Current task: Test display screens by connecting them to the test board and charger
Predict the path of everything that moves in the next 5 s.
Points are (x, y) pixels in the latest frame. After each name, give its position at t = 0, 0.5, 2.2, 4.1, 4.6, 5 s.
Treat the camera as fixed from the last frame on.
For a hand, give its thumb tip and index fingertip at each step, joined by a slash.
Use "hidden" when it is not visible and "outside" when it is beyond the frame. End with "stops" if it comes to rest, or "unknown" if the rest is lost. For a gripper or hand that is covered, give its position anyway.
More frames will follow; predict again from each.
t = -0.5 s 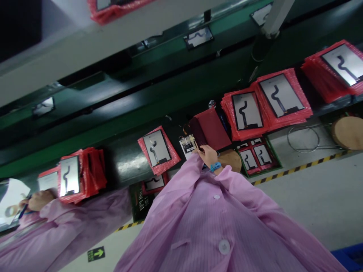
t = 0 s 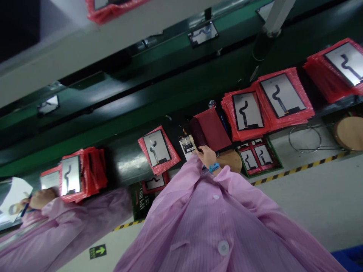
right hand: (197, 151)/(198, 148) (194, 153)/(194, 152) (196, 151)/(195, 145) (203, 149)/(201, 142) (207, 147)/(206, 141) (209, 145)/(208, 139)

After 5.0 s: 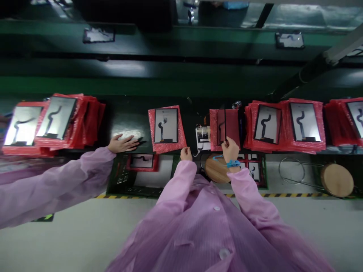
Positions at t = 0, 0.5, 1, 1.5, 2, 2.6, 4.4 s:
left hand: (188, 149)/(189, 148) (196, 156)/(196, 152) (189, 160)/(190, 159) (191, 149)/(193, 148) (201, 137)/(202, 133) (193, 160)/(199, 158) (174, 163)/(174, 159)
right hand: (225, 142)/(225, 137) (240, 141)/(239, 137) (234, 149)/(233, 147) (207, 141)/(207, 142) (201, 129)/(202, 133) (193, 152)/(196, 157) unknown

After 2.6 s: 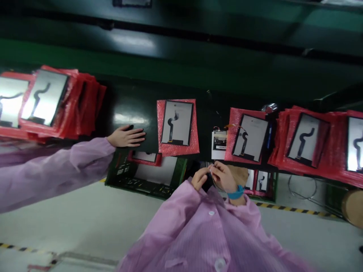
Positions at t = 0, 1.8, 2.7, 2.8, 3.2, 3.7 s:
white charger with cable: (210, 167) hidden (166, 179) (165, 177) (179, 171) (177, 174)
left hand: (207, 175)/(213, 170) (180, 165)/(180, 159) (132, 129)/(143, 132) (132, 130)/(142, 131) (132, 141)/(139, 145) (134, 140)/(137, 142)

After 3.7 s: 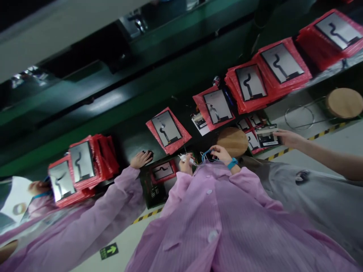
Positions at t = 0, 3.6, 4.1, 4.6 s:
white charger with cable: (187, 159) (189, 105) stops
left hand: (147, 157)/(150, 158) (184, 117)/(180, 110) (146, 159)/(152, 160) unknown
right hand: (211, 153)/(209, 151) (233, 120)/(237, 118) (221, 129)/(221, 127) (229, 122)/(233, 119)

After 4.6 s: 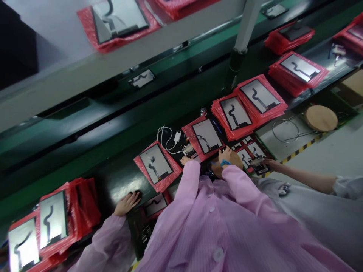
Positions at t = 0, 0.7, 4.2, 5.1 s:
white charger with cable: (177, 137) (177, 137) (177, 139) (79, 162)
right hand: (220, 150)/(224, 147) (201, 164)/(202, 160) (223, 149)/(225, 149) (187, 152)/(190, 152)

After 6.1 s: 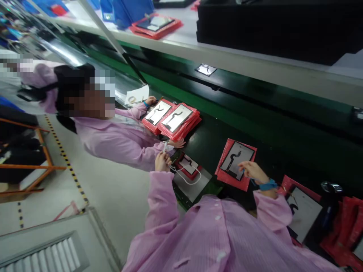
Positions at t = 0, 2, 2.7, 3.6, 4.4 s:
display screen with silver back and ribbon cable: (303, 213) (303, 213) (303, 213) (309, 214) (315, 222)
white charger with cable: (168, 150) hidden (212, 148) stops
right hand: (241, 162)/(238, 165) (283, 233)/(282, 227) (290, 206)/(284, 202) (305, 217)/(309, 218) (250, 204)/(257, 201)

